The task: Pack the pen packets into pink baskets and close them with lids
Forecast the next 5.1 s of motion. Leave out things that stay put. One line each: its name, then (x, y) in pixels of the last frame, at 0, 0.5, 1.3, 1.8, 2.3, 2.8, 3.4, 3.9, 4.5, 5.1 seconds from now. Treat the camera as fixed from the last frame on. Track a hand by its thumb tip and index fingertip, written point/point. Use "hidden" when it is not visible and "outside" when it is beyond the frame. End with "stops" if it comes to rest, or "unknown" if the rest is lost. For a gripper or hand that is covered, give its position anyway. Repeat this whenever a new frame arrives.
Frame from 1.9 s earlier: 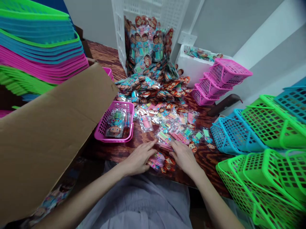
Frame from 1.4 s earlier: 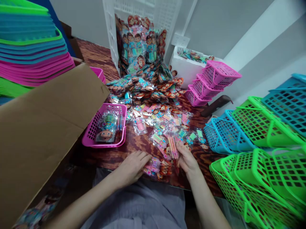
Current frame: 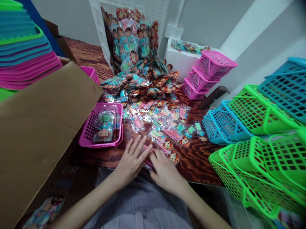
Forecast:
thick stack of pen packets: (149, 160) (154, 164) (155, 164) (155, 170) (160, 165) (160, 166) (159, 165) (158, 163) (161, 163) (162, 163)
yellow pen packet: (158, 137) (157, 133) (172, 151) hidden hidden hidden hidden hidden hidden hidden
pink pen packet: (176, 137) (176, 137) (176, 137) (176, 137) (173, 136) (166, 136) (160, 145) hidden hidden hidden
green pen packet: (190, 132) (190, 132) (190, 132) (190, 132) (190, 132) (190, 132) (190, 132) (190, 132) (193, 130) (177, 133)
left hand: (141, 160)/(152, 146) (142, 163)/(152, 153) (141, 164)/(152, 153) (145, 168)/(155, 159) (141, 167)/(157, 151) (143, 169)/(156, 153) (146, 167)/(157, 154) (148, 167)/(157, 154) (144, 165)/(159, 150) (146, 167)/(157, 152)
right hand: (150, 173)/(147, 151) (160, 136)/(160, 134) (178, 153)/(177, 155) (161, 153)/(154, 143) (176, 138)/(176, 134) (170, 139)/(166, 136) (166, 147)/(163, 145) (161, 152)/(156, 145) (190, 131)/(195, 129) (174, 133)/(175, 133)

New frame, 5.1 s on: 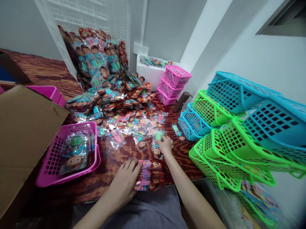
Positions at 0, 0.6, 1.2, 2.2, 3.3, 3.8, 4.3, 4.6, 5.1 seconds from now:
pink plastic basket: (69, 153) (69, 153) (69, 153) (69, 153) (81, 157) (87, 169) (95, 187) (88, 188) (88, 188)
thick stack of pen packets: (148, 175) (148, 175) (145, 175) (135, 178) (144, 164) (96, 171) (103, 176) (98, 182) (103, 182)
green pen packet: (159, 140) (156, 142) (145, 157) (137, 163) hidden hidden hidden hidden hidden
left hand: (132, 185)/(142, 164) (136, 184)/(143, 165) (134, 186)/(142, 164) (138, 191)/(135, 164) (63, 175)/(60, 166) unknown
right hand: (156, 141)/(157, 140) (157, 146)/(159, 133) (153, 161)/(145, 156) (145, 178)/(133, 159) (144, 173)/(135, 156) (97, 181)/(92, 176) (97, 174)/(96, 174) (87, 187)/(92, 182) (94, 190)/(97, 174)

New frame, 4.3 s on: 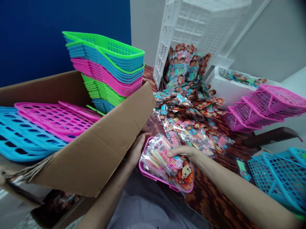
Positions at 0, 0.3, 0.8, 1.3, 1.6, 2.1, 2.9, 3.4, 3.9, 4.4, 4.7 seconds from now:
pink plastic basket: (166, 165) (172, 164) stops
thick stack of pen packets: (168, 161) (168, 164) (170, 166) (167, 166) (167, 164) (169, 162) (166, 156) (165, 159) (163, 157) (166, 160) (169, 163)
left hand: (144, 135)/(150, 135) (151, 149)/(154, 140) (154, 158)/(163, 147) (162, 152)/(163, 146) (158, 162)/(161, 152) (164, 165)/(163, 153) (158, 175)/(161, 175) (157, 170)/(161, 161) (159, 168)/(154, 173) (165, 184)/(168, 158) (157, 173)/(164, 161)
right hand: (168, 157)/(160, 156) (163, 162)/(159, 160) (162, 167)/(161, 156) (166, 165)/(165, 152) (171, 160)/(170, 147) (178, 154)/(172, 147) (172, 170)/(168, 156) (172, 168)/(162, 158) (169, 170)/(161, 160) (176, 170)/(169, 165) (187, 166)/(183, 156)

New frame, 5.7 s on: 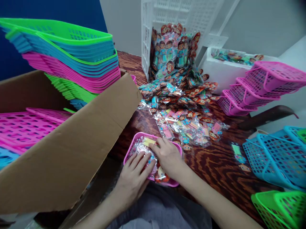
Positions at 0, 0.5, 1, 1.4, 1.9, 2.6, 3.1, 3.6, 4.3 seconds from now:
pink plastic basket: (153, 159) (150, 149) (142, 127) (144, 125) stops
thick stack of pen packets: (150, 156) (152, 148) (144, 124) stops
small stack of pen packets: hidden hidden hidden hidden (182, 161) (180, 168) (170, 163) (167, 162) (171, 165)
left hand: (148, 174)/(155, 162) (146, 163)/(152, 152) (145, 138)/(144, 126) (168, 150)/(172, 140) (180, 157)/(181, 154) (177, 163)/(182, 162) (168, 162)/(168, 163) (164, 165)/(164, 164) (167, 167)/(168, 167)
right hand: (155, 150)/(150, 146) (165, 142)/(160, 140) (164, 134)/(163, 126) (195, 156)/(190, 148) (207, 182)/(207, 178) (195, 132)/(188, 126) (172, 120)/(168, 119) (169, 115)/(165, 111) (183, 124)/(179, 121)

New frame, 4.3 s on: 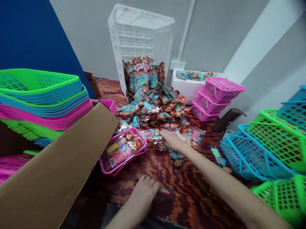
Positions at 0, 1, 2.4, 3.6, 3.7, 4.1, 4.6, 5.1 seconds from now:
small stack of pen packets: (159, 190) (163, 199) (165, 192) (163, 187) (162, 186) (162, 185) (163, 198) (162, 199)
left hand: (155, 192)/(156, 192) (158, 200)/(159, 200) (155, 186)/(163, 176) (155, 188)/(157, 188) (155, 188)/(157, 188) (154, 187)/(157, 187) (154, 198)/(156, 199) (153, 200)/(156, 201)
right hand: (163, 140)/(160, 138) (173, 183)/(168, 182) (179, 195)/(167, 186) unknown

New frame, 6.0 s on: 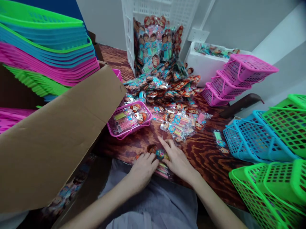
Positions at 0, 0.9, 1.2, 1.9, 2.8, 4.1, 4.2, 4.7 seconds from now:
pink plastic basket: (129, 120) (129, 120) (129, 120) (129, 120) (129, 120) (134, 119) (134, 119) (146, 135)
small stack of pen packets: (160, 165) (163, 171) (164, 172) (161, 167) (163, 166) (176, 147) (175, 148) (144, 122)
left hand: (153, 166)/(157, 165) (152, 169)/(156, 168) (154, 167)/(166, 159) (154, 167)/(160, 163) (157, 164)/(163, 158) (125, 116)/(123, 110) (126, 118)/(126, 113) (132, 120)/(134, 113)
right hand: (166, 157)/(160, 137) (176, 175)/(166, 151) (174, 173)/(162, 157) (183, 124)/(185, 122) (169, 158)/(166, 160) (177, 154)/(173, 146) (177, 156)/(172, 144) (149, 126)/(145, 122)

